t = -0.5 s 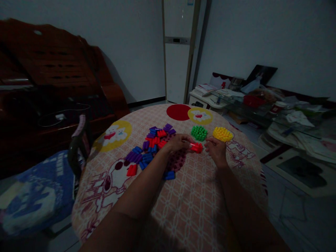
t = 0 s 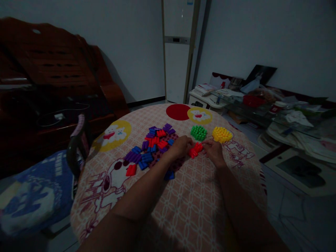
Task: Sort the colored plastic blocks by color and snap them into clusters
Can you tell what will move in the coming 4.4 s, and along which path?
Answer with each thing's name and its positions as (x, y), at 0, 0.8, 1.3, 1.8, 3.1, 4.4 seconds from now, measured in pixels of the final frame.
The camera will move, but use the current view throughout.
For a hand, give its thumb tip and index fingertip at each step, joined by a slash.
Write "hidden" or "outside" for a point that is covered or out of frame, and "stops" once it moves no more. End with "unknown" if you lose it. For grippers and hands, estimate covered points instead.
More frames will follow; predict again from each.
red plastic block: (161, 133) (161, 133) (161, 133) (161, 133) (193, 137) (197, 147)
left hand: (189, 149)/(193, 146) (191, 157)/(191, 151) (190, 149)/(191, 147) (193, 152)/(194, 148) (192, 136)/(194, 133) (192, 149)/(199, 146)

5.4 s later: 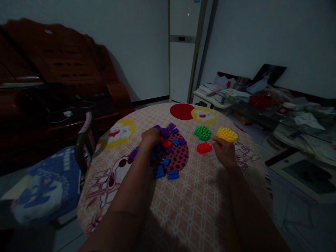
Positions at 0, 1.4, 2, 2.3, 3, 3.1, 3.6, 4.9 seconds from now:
red plastic block: (155, 142) (155, 142) (155, 142) (155, 142) (200, 144) (201, 145) (217, 151) (216, 155)
blue plastic block: hidden hidden hidden (188, 154) (196, 153) (196, 153) (188, 152) (187, 153)
left hand: (161, 141)/(159, 137) (208, 155)/(211, 155) (200, 152)/(205, 142) (186, 143)/(189, 138) (195, 150)/(197, 144) (194, 151)/(197, 145) (186, 152)/(191, 150) (186, 145)/(189, 142)
right hand: (215, 143)/(210, 139) (217, 143)/(211, 140) (216, 145)/(211, 141) (216, 144)/(212, 140) (202, 146)/(201, 139) (205, 145)/(204, 141) (220, 145)/(217, 147) (214, 152)/(217, 155)

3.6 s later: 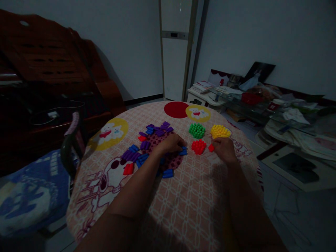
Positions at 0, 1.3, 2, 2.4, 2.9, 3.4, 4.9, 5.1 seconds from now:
red plastic block: (142, 138) (142, 138) (143, 139) (143, 140) (155, 128) (201, 142) hidden hidden
left hand: (181, 150)/(186, 148) (181, 144)/(184, 140) (153, 132)/(155, 128) (144, 137)/(140, 133) (155, 126)/(154, 123) (200, 144)/(202, 141) unknown
right hand: (214, 143)/(211, 144) (208, 149)/(211, 152) (208, 144)/(209, 149) (211, 143)/(211, 146) (211, 140)/(211, 144) (206, 139)/(207, 144) (211, 136)/(213, 141) (212, 136)/(214, 142)

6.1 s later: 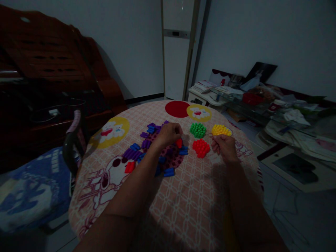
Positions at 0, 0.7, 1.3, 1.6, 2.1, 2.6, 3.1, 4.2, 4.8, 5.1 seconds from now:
red plastic block: (179, 143) (194, 145) (194, 146) hidden hidden hidden hidden hidden hidden hidden
red plastic block: (130, 167) (130, 167) (130, 167) (127, 169) (121, 175) (190, 152) (211, 148) hidden hidden hidden
blue plastic block: (171, 140) (171, 140) (171, 140) (171, 140) (171, 140) (171, 140) (171, 140) (171, 140) (177, 140) (194, 150)
left hand: (179, 136)/(181, 136) (191, 150)/(193, 145) (192, 152)/(193, 142) (169, 137)/(168, 135) (137, 152)/(133, 153) (187, 149)/(188, 143) (170, 140)/(172, 136) (164, 139)/(167, 133) (176, 144)/(177, 138) (193, 154)/(194, 147)
right hand: (213, 137)/(214, 141) (212, 138)/(212, 142) (211, 140)/(211, 144) (215, 138)/(214, 141) (217, 137)/(217, 141) (184, 156)/(180, 150) (214, 147)/(212, 145) (217, 148)/(215, 144) (210, 145)/(208, 142) (195, 151)/(192, 143)

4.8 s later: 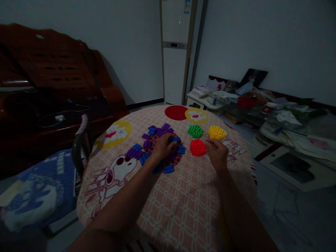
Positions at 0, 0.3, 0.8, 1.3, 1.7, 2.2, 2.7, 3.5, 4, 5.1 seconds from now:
blue plastic block: (175, 139) (191, 147) (219, 144) stops
blue plastic block: (181, 150) (181, 150) (181, 150) (181, 150) (182, 149) (188, 145) (232, 141) (230, 143) stops
blue plastic block: hidden hidden hidden hidden hidden hidden hidden hidden (181, 151) (227, 145)
left hand: (175, 143)/(175, 138) (190, 152)/(191, 145) (169, 147)/(170, 147) (167, 148)/(172, 147) (180, 152)/(185, 147) (188, 147)/(188, 145) (178, 146)/(180, 142) (163, 157)/(166, 154) (182, 147)/(179, 146) (184, 147)/(184, 145)
right hand: (205, 143)/(204, 141) (192, 149)/(189, 142) (219, 143)/(218, 139) (218, 144)/(217, 139) (219, 143)/(220, 137) (190, 149)/(188, 149) (234, 144)/(233, 143) (221, 141)/(219, 140) (183, 154)/(182, 148) (229, 144)/(227, 145)

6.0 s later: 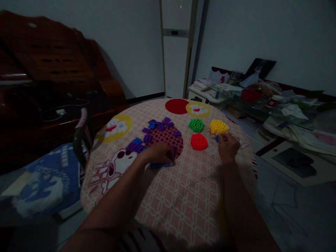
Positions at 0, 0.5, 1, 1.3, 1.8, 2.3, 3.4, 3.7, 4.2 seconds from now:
blue plastic block: (217, 139) (217, 139) (217, 139) (217, 139) (217, 139) (217, 139) (225, 141) stops
blue plastic block: (168, 164) (179, 148) (193, 138) (227, 137) (224, 141) hidden hidden hidden hidden
left hand: (172, 163)/(172, 159) (182, 144)/(177, 143) (183, 141)/(182, 141) stops
right hand: (220, 136)/(219, 138) (179, 153)/(176, 148) (199, 139)/(197, 139) (230, 136)/(229, 136) (228, 139)/(226, 139) (222, 136)/(222, 135) (233, 141)/(234, 144) (228, 145)/(233, 146) (229, 145)/(233, 146)

